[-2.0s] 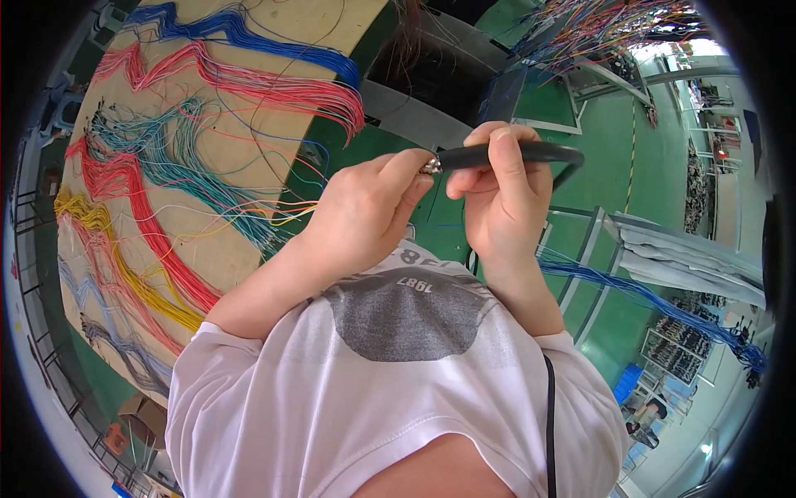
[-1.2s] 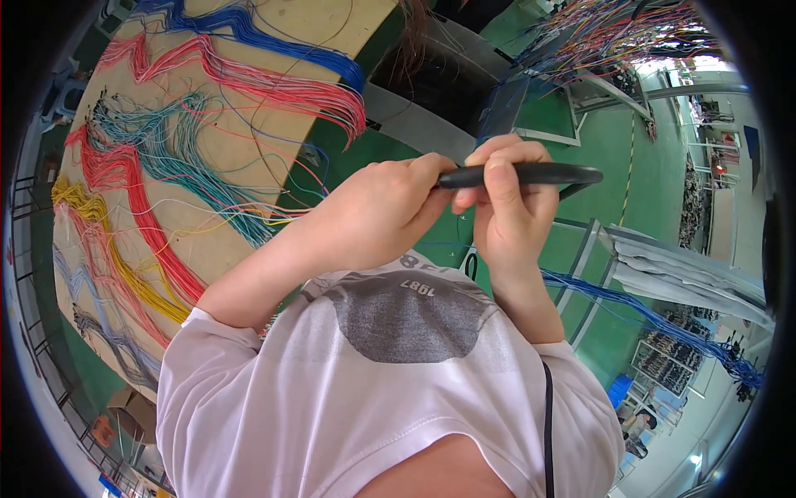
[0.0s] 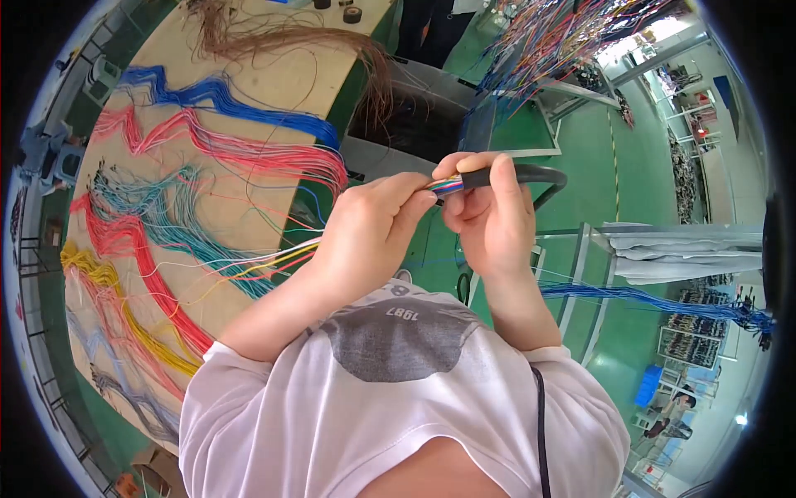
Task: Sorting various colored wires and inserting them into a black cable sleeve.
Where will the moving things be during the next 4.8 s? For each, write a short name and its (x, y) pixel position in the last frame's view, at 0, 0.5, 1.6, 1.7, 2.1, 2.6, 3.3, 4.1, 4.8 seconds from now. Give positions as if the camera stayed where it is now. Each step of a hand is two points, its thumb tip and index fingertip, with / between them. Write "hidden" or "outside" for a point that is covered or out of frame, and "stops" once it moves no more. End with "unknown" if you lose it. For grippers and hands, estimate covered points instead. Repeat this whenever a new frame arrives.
black cable sleeve: (542, 174) (546, 164) (594, 71) (626, 75) (558, 253) (661, 184) (589, 188) (603, 188) (621, 198)
bundle of multicolored wires: (296, 253) (298, 268) (507, 251) (526, 263) (531, 244) (580, 230) (507, 220) (479, 218) (476, 220)
left hand: (429, 199)/(427, 191) (435, 198)/(433, 169) (463, 274)/(455, 279) (499, 280)/(482, 294) (500, 259)/(487, 272) (563, 257)/(542, 260) (505, 251)/(487, 246) (462, 225)/(458, 235) (452, 241)/(442, 250)
right hand: (510, 159)/(470, 166) (536, 151)/(500, 159) (659, 173)/(648, 199) (671, 175)/(660, 196) (662, 169)/(650, 184) (678, 183)/(656, 195) (611, 161)/(593, 190) (577, 159)/(559, 196) (593, 172)/(570, 203)

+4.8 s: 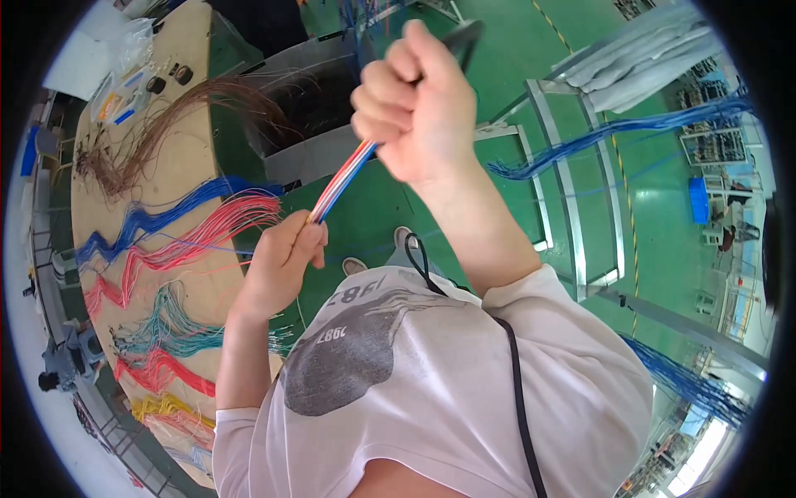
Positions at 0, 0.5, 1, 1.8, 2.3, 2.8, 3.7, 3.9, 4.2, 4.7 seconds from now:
black cable sleeve: (468, 35) (418, 97) (479, 47) (610, 58) (533, 103) (540, 88) (579, 74) (594, 61) (590, 54) (662, 47)
bundle of multicolored wires: (338, 184) (344, 162) (346, 169) (528, 87) (456, 130) (467, 126) (503, 118) (523, 103) (552, 72) (570, 49)
left hand: (323, 226)/(327, 236) (312, 208)/(316, 228) (324, 200)/(339, 217) (514, 94)/(506, 113) (461, 131)/(454, 143) (471, 126)/(465, 142) (507, 125)/(500, 139) (518, 115)/(510, 130) (544, 88)/(537, 106) (552, 54)/(552, 77)
right hand: (398, 38)/(398, 96) (435, 15)/(442, 61) (412, 34)/(403, 88) (588, 61)/(570, 67) (490, 106)/(484, 124) (504, 85)/(503, 106) (551, 67)/(552, 89) (575, 53)/(576, 77) (606, 23)/(609, 48) (642, 19)/(639, 40)

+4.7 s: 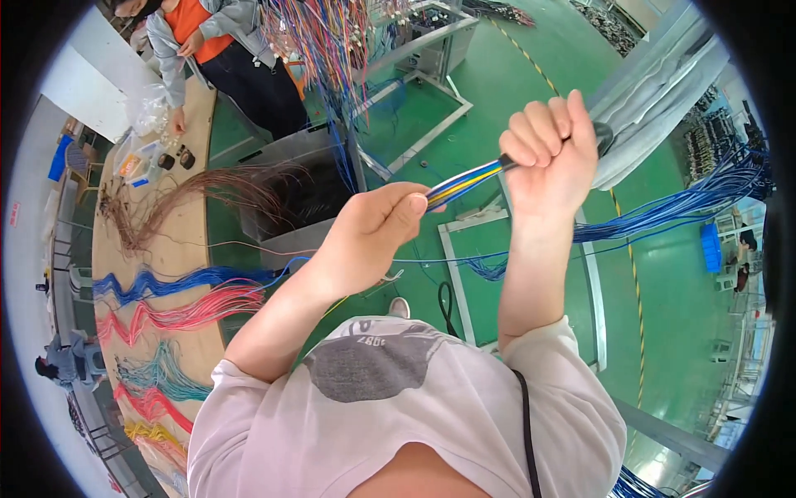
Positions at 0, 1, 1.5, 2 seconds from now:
black cable sleeve: (602, 134) (510, 113) (455, 105) (327, 41)
bundle of multicolored wires: (460, 184) (420, 183) (425, 197) (526, 259)
left hand: (426, 203)/(437, 225) (413, 200)/(417, 226) (412, 195)/(428, 214) (380, 153)/(382, 164)
right hand: (573, 97)/(565, 136) (479, 78)/(486, 123) (441, 80)/(429, 115) unknown

